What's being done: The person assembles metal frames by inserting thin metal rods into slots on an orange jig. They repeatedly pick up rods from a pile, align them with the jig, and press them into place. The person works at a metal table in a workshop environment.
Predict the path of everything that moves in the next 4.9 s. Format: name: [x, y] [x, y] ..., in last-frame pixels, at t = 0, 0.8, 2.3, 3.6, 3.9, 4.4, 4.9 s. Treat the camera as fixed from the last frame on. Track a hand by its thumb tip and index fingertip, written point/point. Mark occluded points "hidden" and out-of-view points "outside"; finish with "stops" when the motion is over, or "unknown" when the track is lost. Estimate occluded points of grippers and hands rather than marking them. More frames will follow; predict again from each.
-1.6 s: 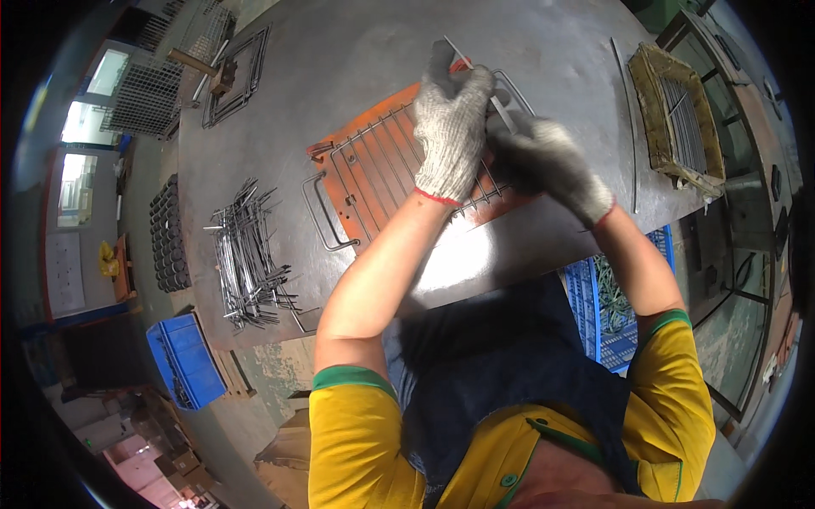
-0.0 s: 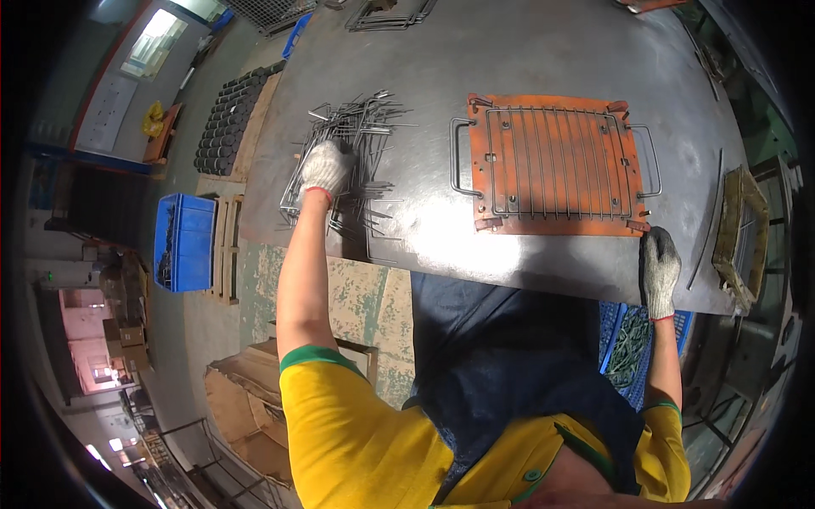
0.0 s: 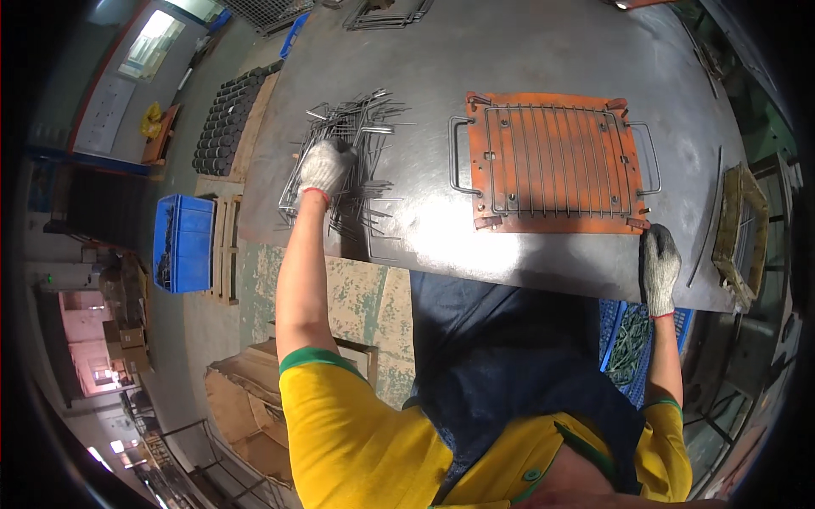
bent metal rod: hidden [529, 152] [625, 161] stops
bent metal rod: hidden hidden hidden [399, 113] [508, 156] [496, 153] [492, 154]
left hand: [352, 150]/[343, 149] [524, 109]/[527, 115] [615, 174]/[609, 150] [395, 98]/[405, 101] [515, 151]/[522, 156] [510, 171]/[504, 147] [508, 172]/[505, 152]
right hand: [651, 233]/[652, 227] [597, 235]/[608, 201] [630, 205]/[641, 188] [615, 220]/[617, 197] [526, 237]/[521, 205] [499, 230]/[497, 216] [491, 225]/[498, 216]

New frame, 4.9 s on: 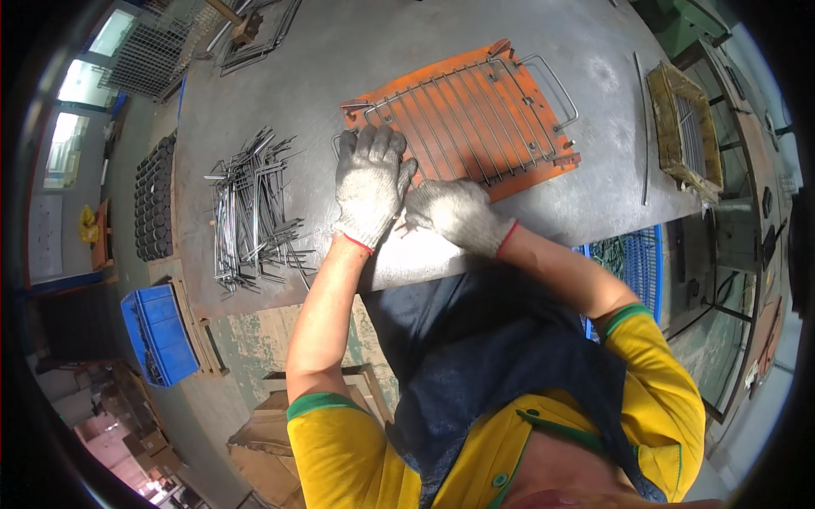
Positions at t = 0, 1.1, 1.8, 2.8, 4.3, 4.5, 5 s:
red-orange jig with wire frame: hidden [369, 17] [427, 56] [444, 134] [444, 126] stops
bent metal rod: [388, 150] [520, 39] hidden hidden hidden hidden hidden
bundle of straight metal rods: hidden hidden hidden [673, 112] [509, 141] [492, 151] [490, 194]
left hand: [411, 161]/[400, 142] [477, 66]/[489, 71] [375, 119]/[389, 118] [347, 177]/[356, 192] [536, 148]/[521, 116] [523, 159]/[521, 134] [522, 202]/[522, 186]
right hand: [412, 221]/[418, 208] [552, 220]/[551, 198] [564, 201]/[565, 177] [677, 129]/[677, 132] [524, 184]/[516, 184] [504, 188]/[500, 184] [489, 211]/[480, 191]

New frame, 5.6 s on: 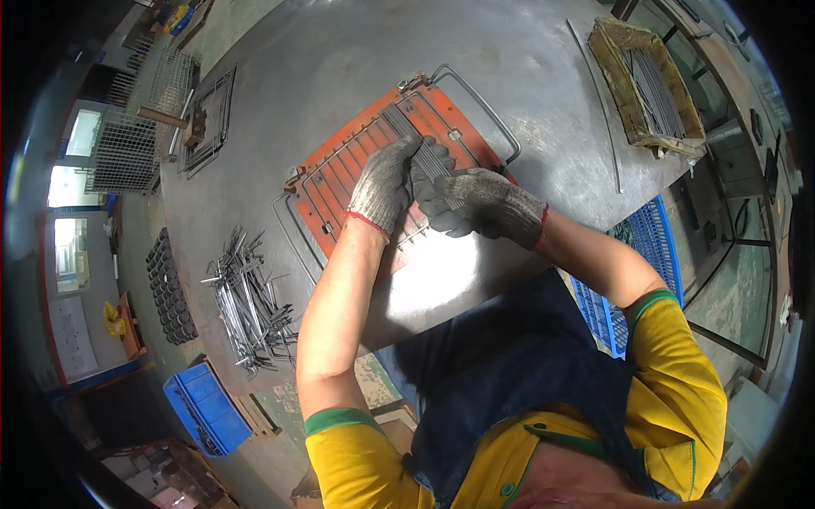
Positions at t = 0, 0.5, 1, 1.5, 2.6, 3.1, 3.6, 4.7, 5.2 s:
bundle of straight metal rods: [420, 150] [424, 159] [429, 161] [432, 173] [396, 190] stops
bent metal rod: hidden hidden hidden hidden hidden hidden hidden [220, 300] [298, 204]
left hand: [412, 138]/[430, 141] [425, 142]/[415, 129] [425, 145]/[420, 127] [444, 149]/[438, 118] [409, 197]/[393, 159] [365, 239]/[346, 209] [340, 239]/[326, 223] [233, 297]/[228, 296] [297, 211]/[311, 191]
right hand: [442, 221]/[422, 211] [441, 221]/[422, 203] [441, 215]/[433, 205] [510, 116]/[506, 94] [488, 112]/[484, 102] [489, 112]/[485, 101] [505, 114]/[504, 100] [510, 112]/[506, 98] [510, 183]/[500, 147]

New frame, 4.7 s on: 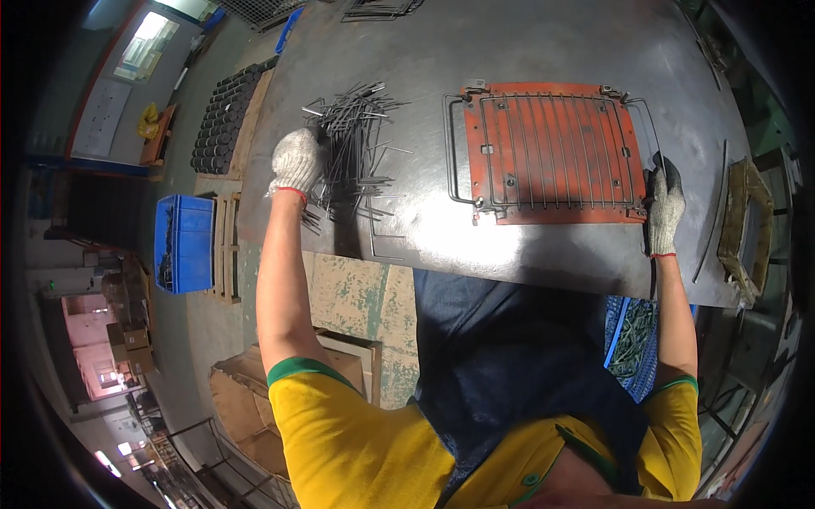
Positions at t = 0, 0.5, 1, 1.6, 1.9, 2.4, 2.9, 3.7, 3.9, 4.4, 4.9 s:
red-orange jig with wire frame: [554, 153] [554, 153] [554, 153] [554, 153] [554, 153] [554, 153] [554, 153] [554, 153] [554, 153] [560, 154] [582, 147]
bundle of straight metal rods: [554, 153] [554, 153] [554, 153] [554, 153] [554, 153] [554, 153] [554, 153] [554, 153] [554, 153] [563, 155] [583, 147]
bent metal rod: [309, 134] [519, 96] [623, 153] [624, 151] [624, 151] [624, 151] [624, 151] [624, 151] [624, 151] hidden hidden
bent metal rod: hidden hidden hidden hidden hidden [316, 141] [476, 155] [485, 151] [483, 150] [483, 157] [516, 173]
left hand: [327, 139]/[320, 135] [527, 99]/[534, 97] [620, 151]/[611, 146] [619, 162]/[612, 139] [538, 130]/[528, 101] [333, 135]/[326, 132] [481, 140]/[490, 144] [509, 167]/[506, 134] [506, 165]/[503, 134] [467, 150]/[441, 123] [512, 186]/[515, 215]
right hand: [660, 169]/[661, 158] [650, 213]/[657, 184] [634, 202]/[625, 194] [640, 193]/[656, 173] [651, 192]/[652, 177] [658, 192]/[659, 176] [515, 234]/[518, 192] [497, 224]/[501, 213] [480, 221]/[484, 208] [553, 222]/[551, 206] [603, 262]/[609, 247]

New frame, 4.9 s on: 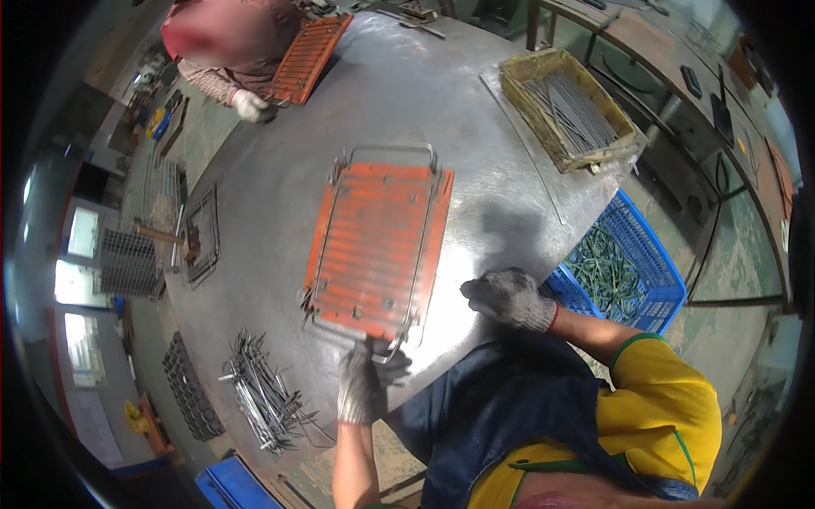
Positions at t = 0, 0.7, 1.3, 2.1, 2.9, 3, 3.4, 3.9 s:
red-orange jig with wire frame: [378, 248] [381, 123] stops
bundle of straight metal rods: [378, 248] [382, 120] stops
bent metal rod: [357, 318] [379, 160] stops
left hand: [357, 335]/[385, 343] [392, 302]/[377, 288] [367, 311]/[353, 301] [363, 303]/[346, 291] [360, 312]/[347, 299] [359, 312]/[346, 300] [358, 312]/[345, 296] [314, 295]/[303, 294]
right hand: [472, 306]/[466, 290] [451, 257]/[454, 249] [436, 225]/[442, 216] [440, 222]/[445, 211] [432, 240]/[433, 229] [432, 240]/[432, 229] stops

